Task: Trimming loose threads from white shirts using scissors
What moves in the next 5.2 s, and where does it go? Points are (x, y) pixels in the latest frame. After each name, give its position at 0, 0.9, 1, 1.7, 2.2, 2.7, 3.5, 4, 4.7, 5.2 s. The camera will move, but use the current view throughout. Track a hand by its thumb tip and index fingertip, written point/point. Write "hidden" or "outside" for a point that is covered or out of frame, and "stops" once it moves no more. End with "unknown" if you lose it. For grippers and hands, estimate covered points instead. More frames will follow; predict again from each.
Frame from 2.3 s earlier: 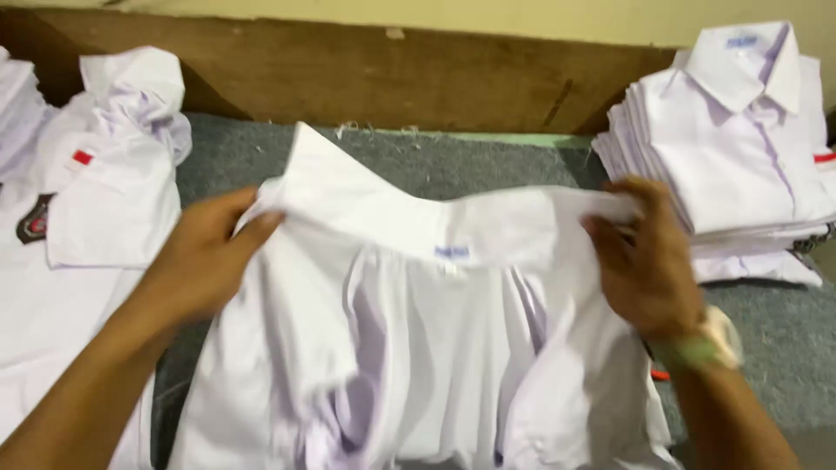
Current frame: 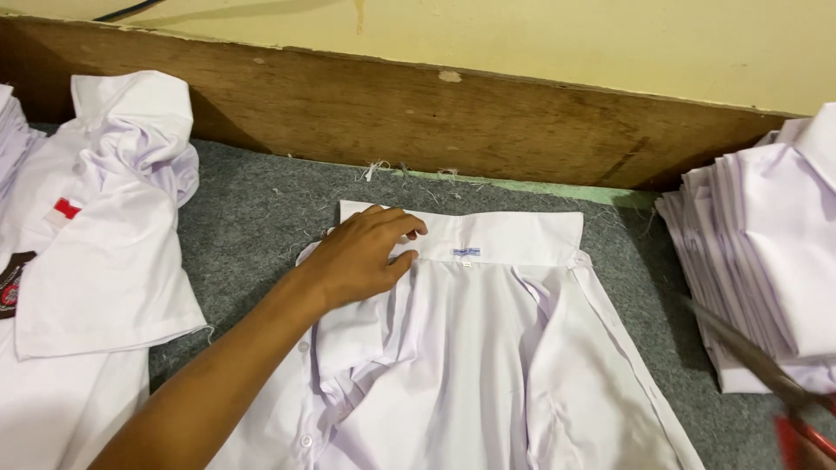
white collared shirt: (457, 366) (441, 327) (441, 327) (444, 350) (438, 360) (427, 350) (426, 346) (427, 344) (424, 330) (424, 337)
red-handled scissors: (784, 389) (498, 249) (498, 250) (497, 253) (499, 253) (500, 253) (499, 252) (443, 230) (426, 238) (429, 239)
left hand: (410, 259)/(418, 239) (391, 209)/(399, 206) (363, 189)/(370, 166) (393, 290)/(398, 285) (347, 242)/(358, 226) (317, 326)/(320, 320) (312, 238)/(314, 239) (337, 239)/(342, 215) (342, 239)/(347, 219) (347, 240)/(354, 228)
right hand: (707, 423)/(705, 360) (514, 271)/(510, 240) (513, 271)/(510, 240) (514, 272)/(511, 241) (515, 272)/(512, 240) (515, 271)/(511, 242) (517, 273)/(513, 241) (459, 255)/(454, 219) (445, 257)/(440, 224) (446, 257)/(442, 225)

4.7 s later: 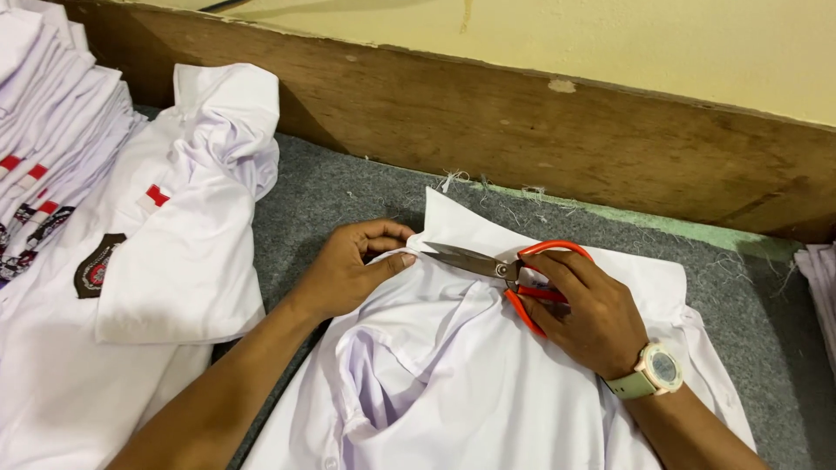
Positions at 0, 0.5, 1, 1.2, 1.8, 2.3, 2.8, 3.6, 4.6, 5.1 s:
red-handled scissors: (506, 270) (508, 272) (506, 274) (505, 273) (505, 274) (504, 272) (531, 260) (510, 272) stops
left hand: (413, 259)/(419, 237) (419, 262)/(426, 248) (420, 262)/(430, 247) (421, 263)/(431, 248) (423, 265)/(431, 250) (422, 265)/(430, 250) (418, 260)/(428, 246) (423, 263)/(431, 259) stops
right hand: (524, 294)/(525, 257) (525, 294)/(527, 259) (523, 296)/(524, 260) (524, 297)/(524, 261) (522, 297)/(520, 259) (522, 296)/(519, 259) (533, 286)/(544, 246) (523, 294)/(524, 260) stops

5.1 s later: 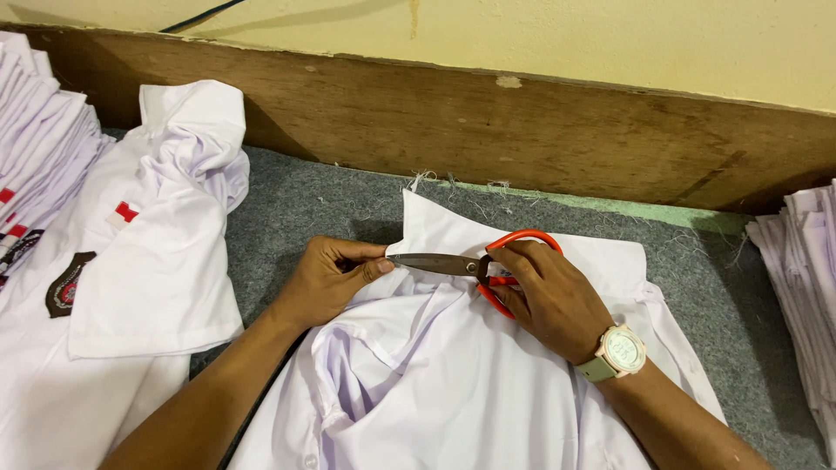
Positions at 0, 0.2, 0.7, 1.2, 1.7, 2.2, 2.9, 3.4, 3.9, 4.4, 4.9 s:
white collared shirt: (465, 368) (466, 367) (464, 367) (480, 380) (464, 365) (465, 363) (466, 361) (442, 361) (455, 366) (447, 352) (449, 358)
red-handled scissors: (477, 268) (477, 266) (475, 273) (462, 315) (480, 272) (515, 239) (565, 228) (714, 190) (649, 258) (621, 265) (618, 264)
left hand: (392, 262)/(400, 251) (391, 259)/(400, 247) (377, 251)/(390, 239) (380, 248)/(390, 239) (380, 249)/(392, 227) (381, 258)/(401, 246) (380, 232)/(369, 246) (348, 222)/(333, 198) (570, 346)/(572, 320) (566, 410)/(599, 396) (565, 392)/(589, 371)
right hand: (494, 284)/(490, 251) (493, 284)/(490, 248) (490, 286)/(488, 256) (485, 315)/(479, 312) (491, 287)/(492, 259) (518, 267)/(533, 231) (549, 246)/(576, 214) (700, 220)/(729, 193) (645, 284)/(664, 257) (627, 294)/(639, 261) (627, 295)/(636, 262)

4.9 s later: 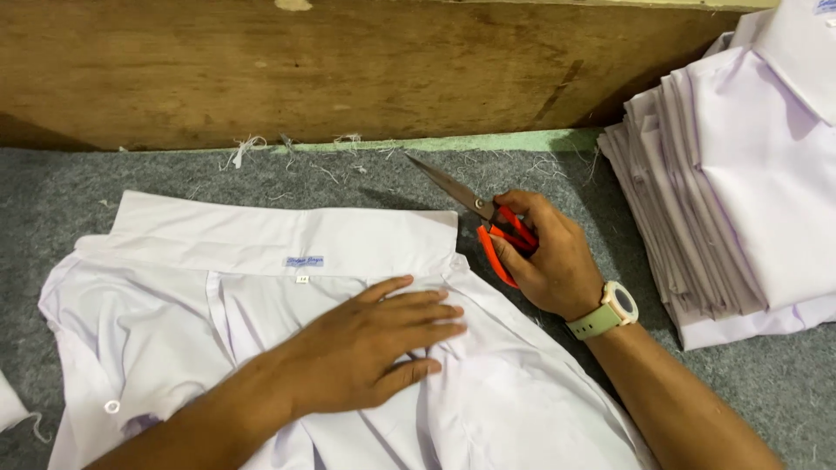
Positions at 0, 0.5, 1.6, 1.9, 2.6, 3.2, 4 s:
white collared shirt: (327, 355) (341, 369) (351, 353) (330, 351) (330, 351) (330, 351) (357, 356)
red-handled scissors: (483, 209) (520, 201) (511, 172) (521, 171) (524, 169) (518, 168) (550, 151)
left hand: (438, 369)/(462, 336) (430, 318)/(445, 261) (299, 202)/(273, 185) (402, 305)/(408, 277) (406, 297)/(416, 300) (644, 320)/(642, 322) (467, 330)/(448, 289)
right hand: (496, 240)/(499, 204) (507, 236)/(526, 204) (520, 218)/(532, 168) (520, 215)/(538, 167) (522, 215)/(545, 167) (519, 206)/(537, 162) (545, 189)/(574, 150)

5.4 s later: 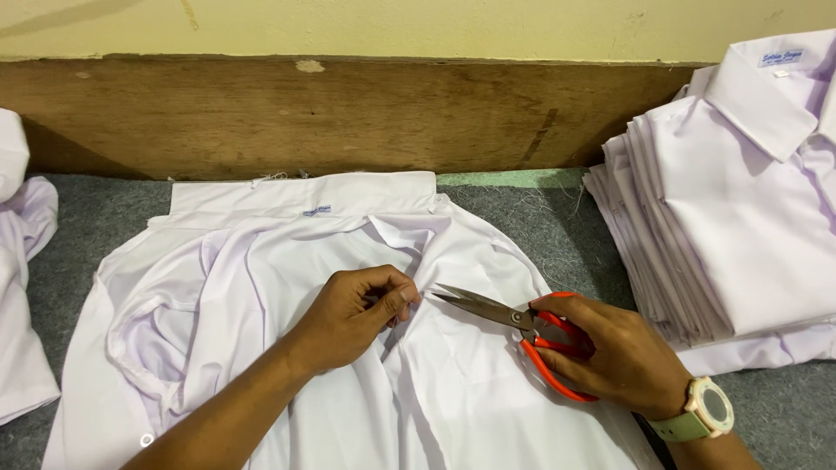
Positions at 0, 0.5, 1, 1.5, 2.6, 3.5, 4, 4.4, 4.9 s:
white collared shirt: (333, 339) (331, 339) (329, 342) (329, 357) (320, 353) (301, 361) (303, 362) (306, 361) (309, 357)
red-handled scissors: (521, 320) (512, 318) (511, 317) (527, 293) (497, 344) (511, 321) (503, 331) (507, 330) (501, 335)
left hand: (409, 289)/(415, 307) (415, 294)/(428, 303) (415, 293)/(427, 302) (554, 199)/(546, 208) (396, 350)/(404, 354) (387, 367)/(397, 357) (400, 369)/(406, 348) (403, 372)/(396, 336) (406, 363)/(390, 332)
right hand: (539, 352)/(534, 306) (535, 351)/(528, 304) (533, 350)/(526, 306) (535, 324)/(535, 285) (513, 375)/(508, 324) (523, 352)/(517, 305) (515, 361)/(509, 312) (516, 358)/(509, 309) (512, 364)/(506, 315)

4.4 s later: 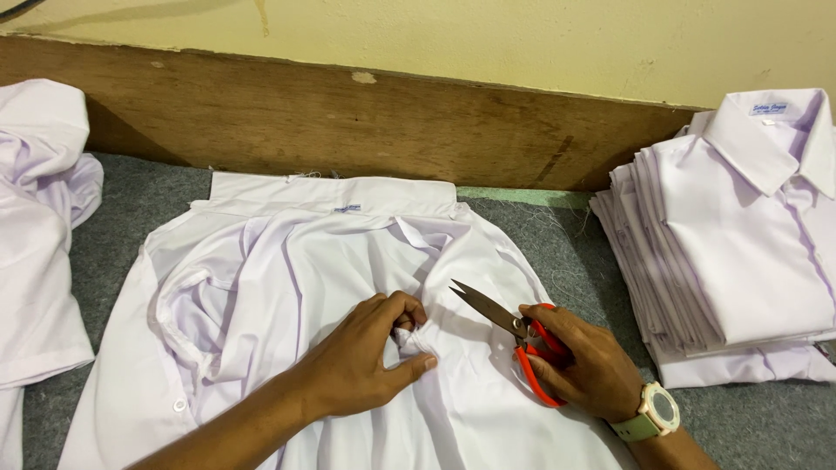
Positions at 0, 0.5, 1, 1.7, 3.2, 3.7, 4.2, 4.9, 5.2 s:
red-handled scissors: (521, 329) (516, 333) (509, 346) (503, 357) (497, 356) (497, 356) (547, 312) (585, 293) (583, 289)
left hand: (429, 357)/(422, 324) (430, 351)/(416, 321) (431, 356)/(403, 332) (427, 349)/(413, 315) (426, 354)/(408, 314) (430, 354)/(408, 314) (429, 348)/(412, 319) (427, 348)/(430, 332) (434, 309)/(435, 275)
right hand: (529, 356)/(524, 310) (525, 361)/(522, 315) (518, 374)/(516, 322) (522, 386)/(508, 336) (511, 382)/(503, 336) (513, 379)/(505, 336) (548, 343)/(549, 298) (574, 311)/(581, 273) (573, 310)/(585, 270)

